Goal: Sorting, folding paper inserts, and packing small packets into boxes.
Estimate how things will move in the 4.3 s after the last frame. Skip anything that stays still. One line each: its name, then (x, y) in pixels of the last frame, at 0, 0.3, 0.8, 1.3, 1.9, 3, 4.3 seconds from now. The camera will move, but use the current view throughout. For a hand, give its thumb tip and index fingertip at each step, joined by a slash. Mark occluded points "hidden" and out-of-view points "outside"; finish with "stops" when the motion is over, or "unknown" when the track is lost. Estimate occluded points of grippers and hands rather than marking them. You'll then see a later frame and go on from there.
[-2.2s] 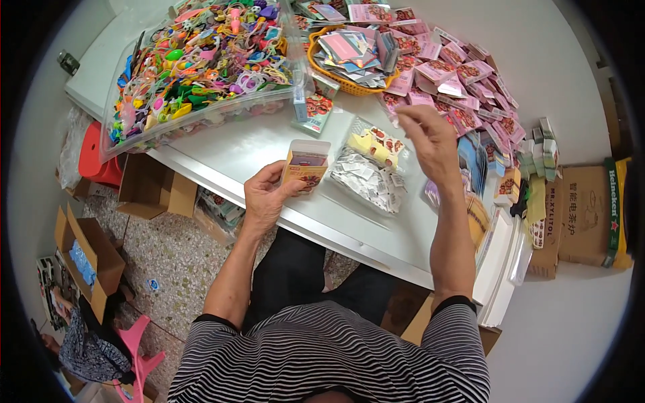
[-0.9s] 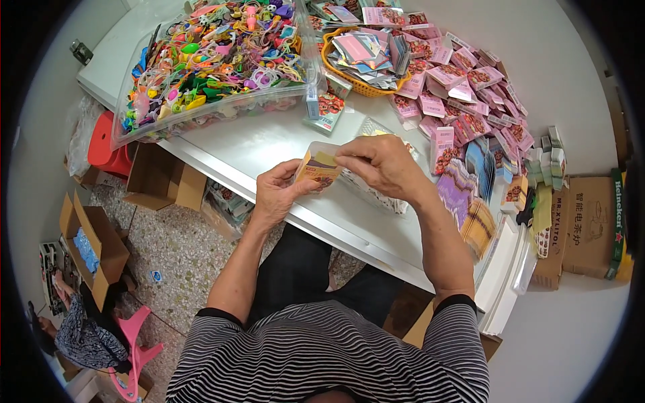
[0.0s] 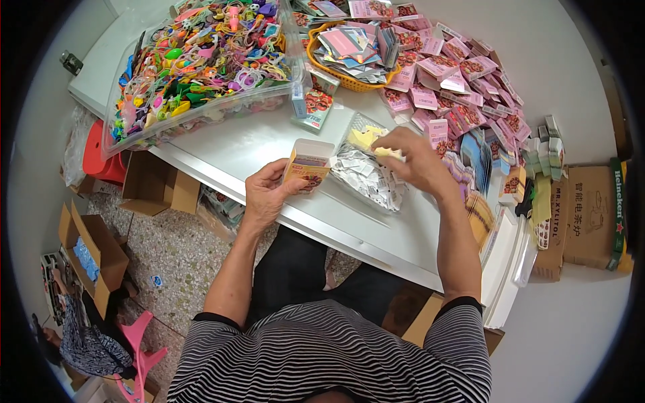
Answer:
right hand: (385, 161)/(377, 144) (374, 173)/(364, 159) (380, 158)/(375, 152) (371, 145)/(364, 142) (371, 147)/(371, 139) (289, 57)/(290, 54) (324, 127)/(322, 118)

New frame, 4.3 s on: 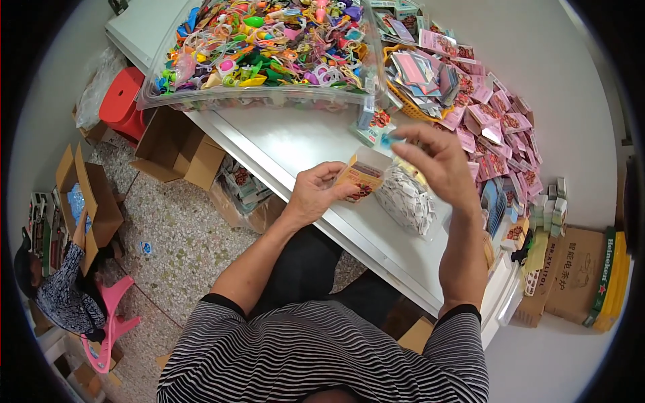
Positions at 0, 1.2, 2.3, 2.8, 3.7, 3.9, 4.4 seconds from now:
small yellow-orange printed carton: (363, 174) (358, 182) (322, 275) (425, 266) (420, 257) (423, 257) (415, 266)
left hand: (352, 189)/(352, 168) (349, 197)/(348, 175) (316, 269)/(321, 268) (420, 261)/(428, 257) (412, 250)/(421, 245) (412, 261)/(422, 253) (416, 257)/(422, 250)
right hand: (396, 149)/(393, 140) (409, 181)/(412, 162) (334, 274)/(329, 266) (435, 270)/(432, 257) (425, 264)/(430, 257) stops

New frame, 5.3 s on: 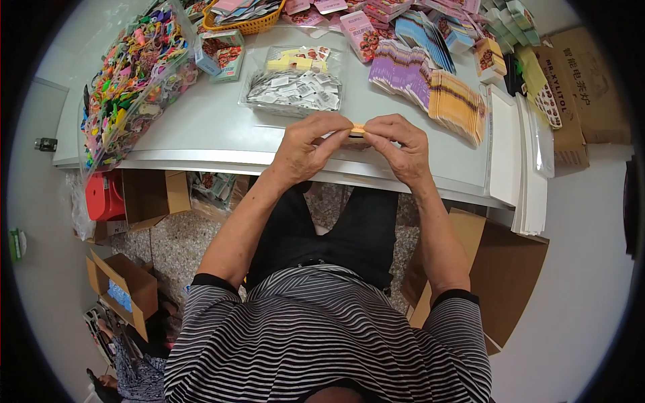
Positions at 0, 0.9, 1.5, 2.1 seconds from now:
small yellow-orange printed carton: (357, 133) (359, 129) (384, 131) (527, 115)
left hand: (344, 135)/(350, 125) (343, 134)/(347, 121) (371, 140)/(373, 125) (360, 144)/(360, 133)
right hand: (370, 140)/(367, 131) (365, 139)/(374, 114) (369, 154)/(394, 137) (511, 118)/(534, 115)

